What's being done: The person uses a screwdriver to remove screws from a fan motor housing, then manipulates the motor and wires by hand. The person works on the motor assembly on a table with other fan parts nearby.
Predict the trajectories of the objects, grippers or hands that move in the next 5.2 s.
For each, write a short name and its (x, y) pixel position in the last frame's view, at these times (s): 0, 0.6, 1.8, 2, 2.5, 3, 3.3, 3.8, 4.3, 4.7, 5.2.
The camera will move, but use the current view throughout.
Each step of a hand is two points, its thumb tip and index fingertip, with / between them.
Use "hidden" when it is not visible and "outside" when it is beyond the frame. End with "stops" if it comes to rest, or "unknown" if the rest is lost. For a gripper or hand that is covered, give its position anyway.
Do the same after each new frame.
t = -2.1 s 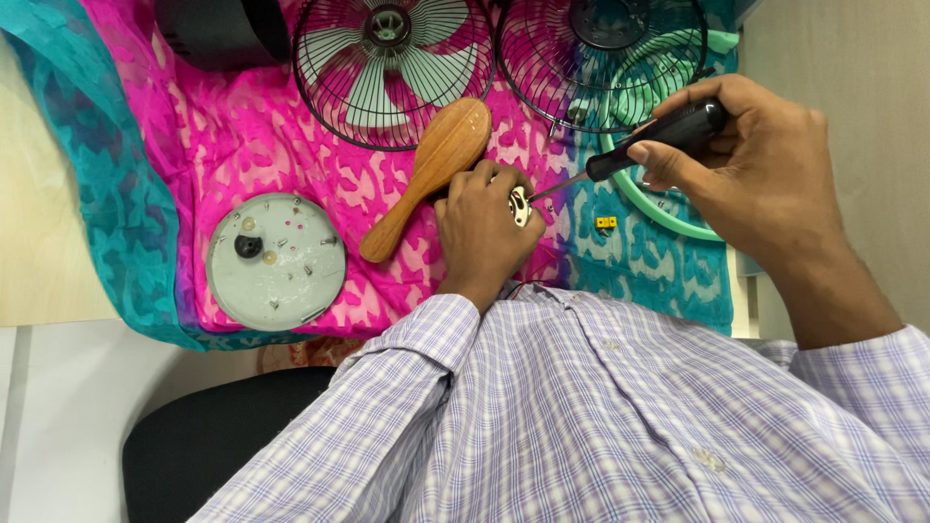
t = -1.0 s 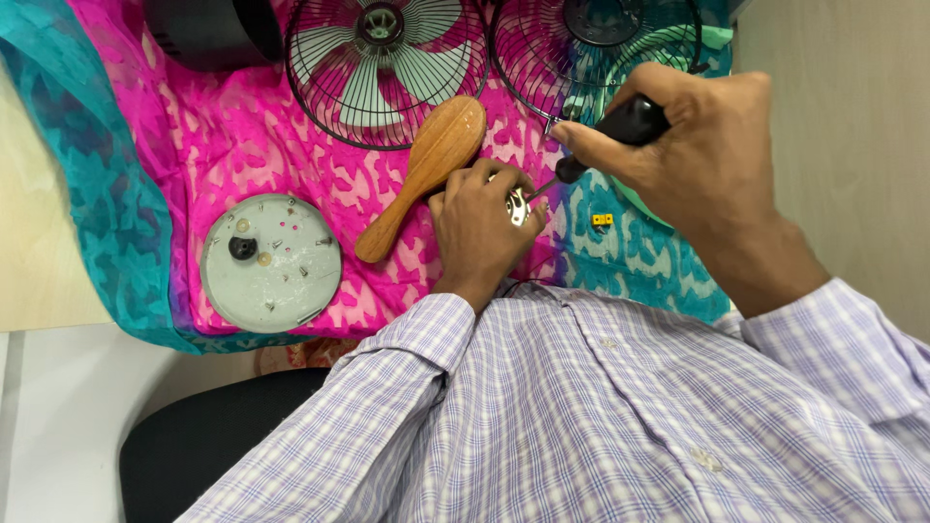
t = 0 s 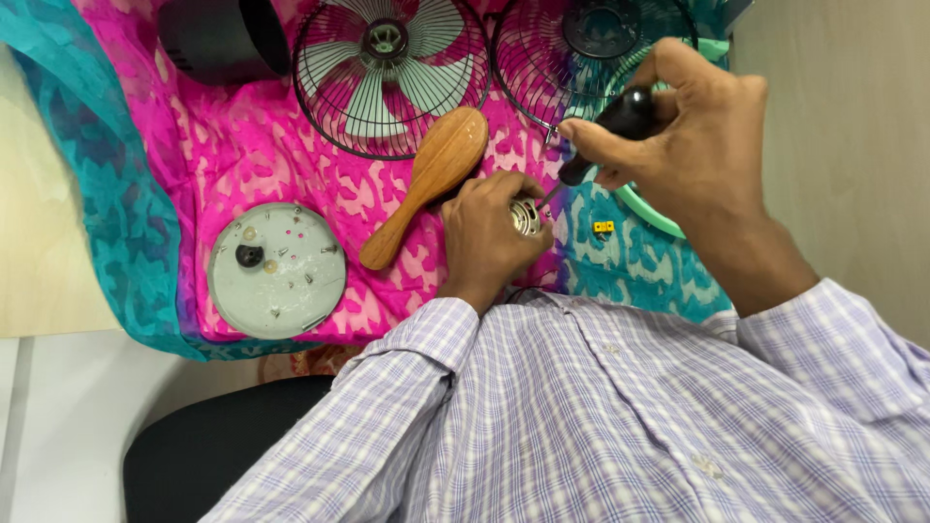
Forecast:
right hand: (575, 121)/(623, 109) (603, 126)/(619, 101) (590, 127)/(637, 123) (578, 118)/(598, 107) (594, 122)/(613, 96) (570, 147)/(581, 122) (581, 181)/(587, 132) (582, 109)/(609, 116) (602, 133)/(586, 104) (593, 137)/(601, 88) (570, 155)/(595, 127)

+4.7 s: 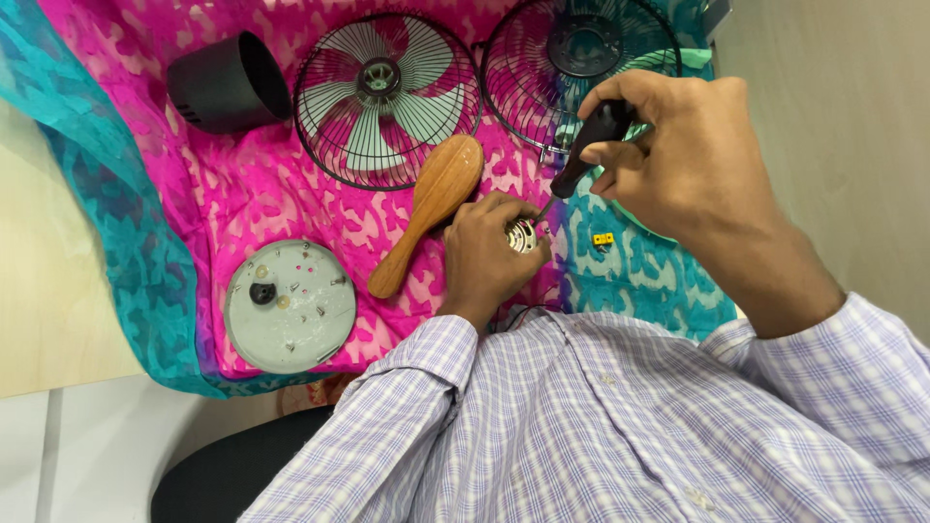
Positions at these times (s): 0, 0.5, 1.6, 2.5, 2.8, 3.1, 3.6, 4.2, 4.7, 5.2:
black-handled screwdriver: (581, 160) (595, 174) (584, 161) (583, 168) (574, 162) (575, 167) (588, 172) (590, 179) (592, 175) (580, 176)
right hand: (582, 160)/(585, 114) (561, 178)/(584, 150) (577, 138)/(621, 131) (581, 151)/(617, 146) (591, 167)/(585, 124) (578, 169)/(609, 121) (592, 167)/(603, 123) (583, 158)/(634, 152) (609, 171)/(606, 143) (575, 163)/(607, 137)

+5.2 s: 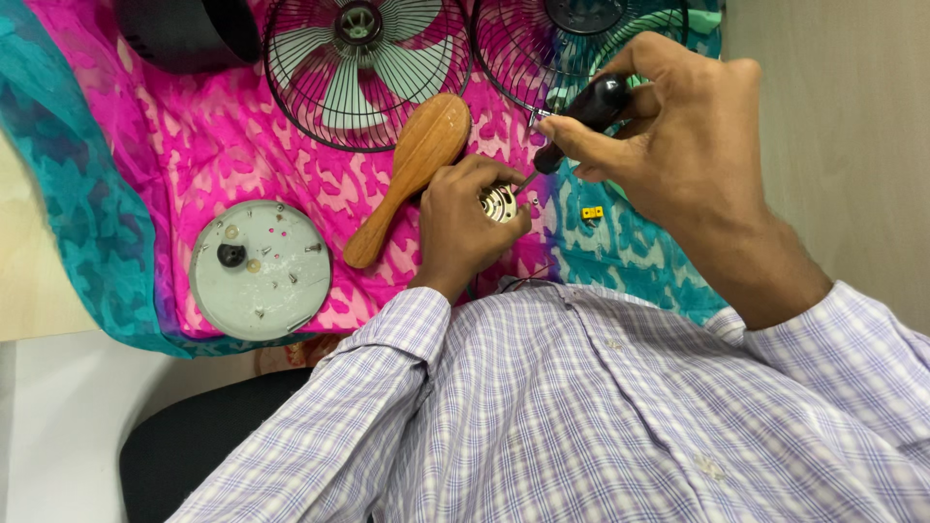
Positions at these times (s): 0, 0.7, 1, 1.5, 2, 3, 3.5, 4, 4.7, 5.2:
black-handled screwdriver: (568, 135) (583, 125) (578, 127) (577, 128) (576, 130) (597, 140) (592, 140) (575, 140) (571, 141) (636, 139)
right hand: (564, 119)/(601, 91) (589, 112)/(598, 71) (579, 100)/(610, 84) (577, 87)/(579, 78) (588, 117)/(599, 79) (621, 129)/(626, 96) (582, 97)/(623, 129) (590, 137)/(588, 100) (547, 110)/(589, 125) (653, 87)/(662, 91)

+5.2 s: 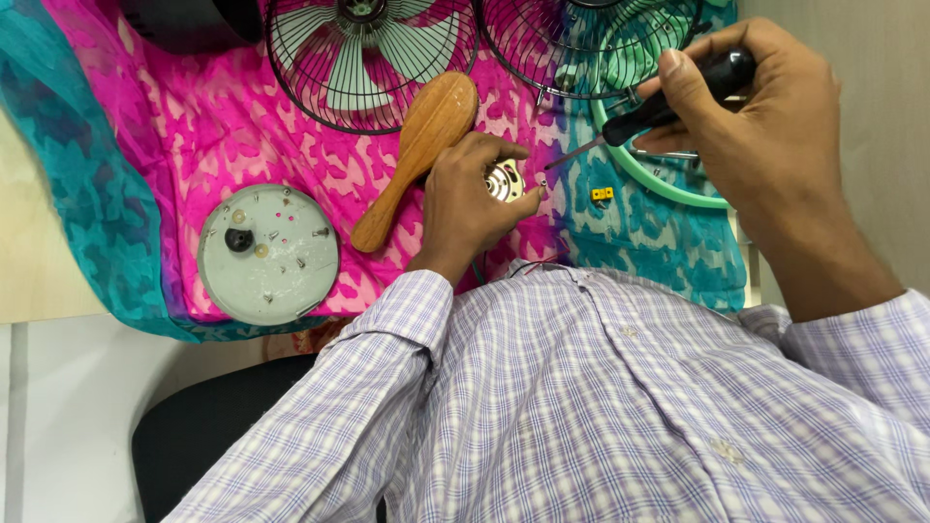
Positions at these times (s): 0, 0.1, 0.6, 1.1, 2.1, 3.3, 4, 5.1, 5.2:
black-handled screwdriver: (652, 112) (655, 116) (689, 115) (599, 166) (669, 128) (677, 122) (688, 113) (672, 143) (673, 143)
metal fan motor with wires: (501, 182) (502, 179) (497, 186) (491, 184) (508, 173) (531, 197) stops
left hand: (538, 193)/(522, 157) (537, 196)/(518, 155) (518, 232)/(483, 126) (519, 218)/(482, 149) (535, 209)/(483, 127) (534, 231)/(539, 163) (517, 199)/(531, 121) (573, 218)/(517, 118) (570, 215)/(548, 135)
right hand: (671, 56)/(680, 61) (671, 61)/(683, 63) (677, 78)/(708, 63) (565, 186)/(566, 179) (696, 80)/(718, 73) (723, 78)/(743, 72) (737, 67)/(759, 64) (709, 111)/(740, 94) (705, 110)/(736, 93)

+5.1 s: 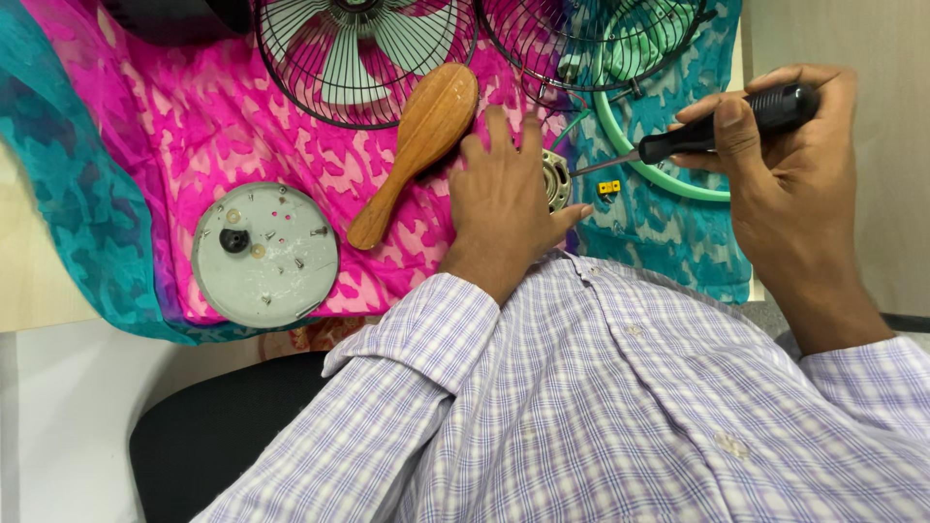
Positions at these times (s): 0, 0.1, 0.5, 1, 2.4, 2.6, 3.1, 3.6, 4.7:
black-handled screwdriver: (690, 138) (692, 138) (688, 133) (668, 118) (674, 110) (662, 105) (641, 118) (670, 108) (652, 120)
metal fan motor with wires: (539, 186) (540, 185) (542, 183) (546, 182) (556, 174) (548, 175) (550, 176) (549, 174) (538, 173)
left hand: (581, 214)/(525, 110) (578, 210)/(557, 128) (571, 207)/(556, 146) (582, 210)/(563, 147) (610, 166)/(599, 151) (600, 159)/(594, 148) (602, 164)/(588, 148) (615, 158)/(609, 138) (593, 154)/(597, 145)
right hand: (731, 105)/(762, 87) (727, 104)/(758, 86) (723, 99)/(760, 79) (643, 84)/(695, 64) (682, 107)/(711, 74) (657, 79)/(679, 63) (647, 101)/(695, 96) (686, 89)/(705, 50) (672, 138)/(650, 87)

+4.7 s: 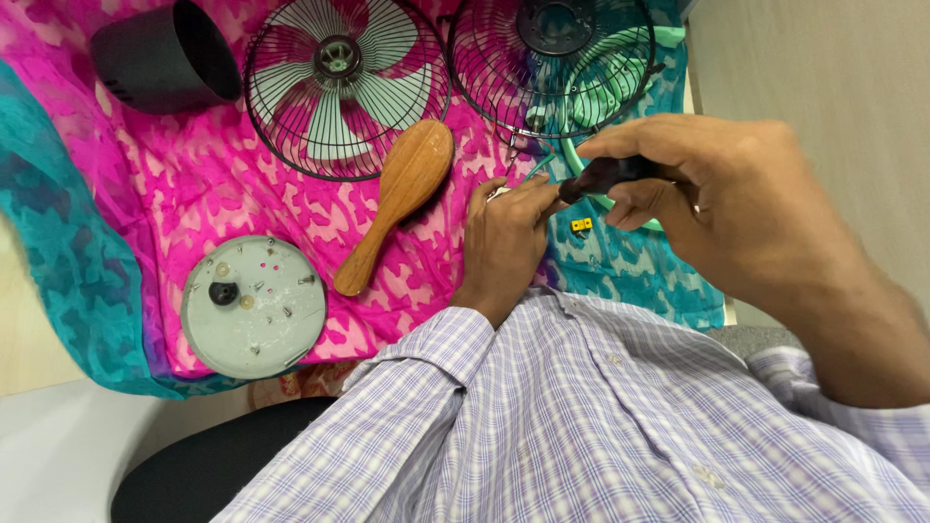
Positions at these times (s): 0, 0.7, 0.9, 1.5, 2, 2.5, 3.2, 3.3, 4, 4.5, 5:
black-handled screwdriver: (596, 177) (602, 170) (608, 166) (607, 168) (608, 162) (598, 143) (577, 152) (578, 151) (567, 148) (575, 146) (574, 143)
left hand: (557, 200)/(561, 191) (571, 195)/(566, 192) (571, 191)/(569, 177) (557, 187)/(567, 169) (549, 189)/(565, 173) (555, 182)/(564, 159) (564, 186)/(551, 164) (559, 178)/(551, 164) (566, 198)/(549, 158) (552, 179)/(544, 170) (557, 175)/(547, 168)
right hand: (615, 192)/(591, 149) (640, 167)/(619, 127) (628, 162)/(641, 138) (630, 170)/(624, 139) (614, 155)/(631, 114) (606, 105)/(637, 110) (578, 125)/(608, 119) (576, 107)/(613, 119) (562, 116)/(584, 102) (605, 134)/(586, 98) (567, 112)/(595, 108)

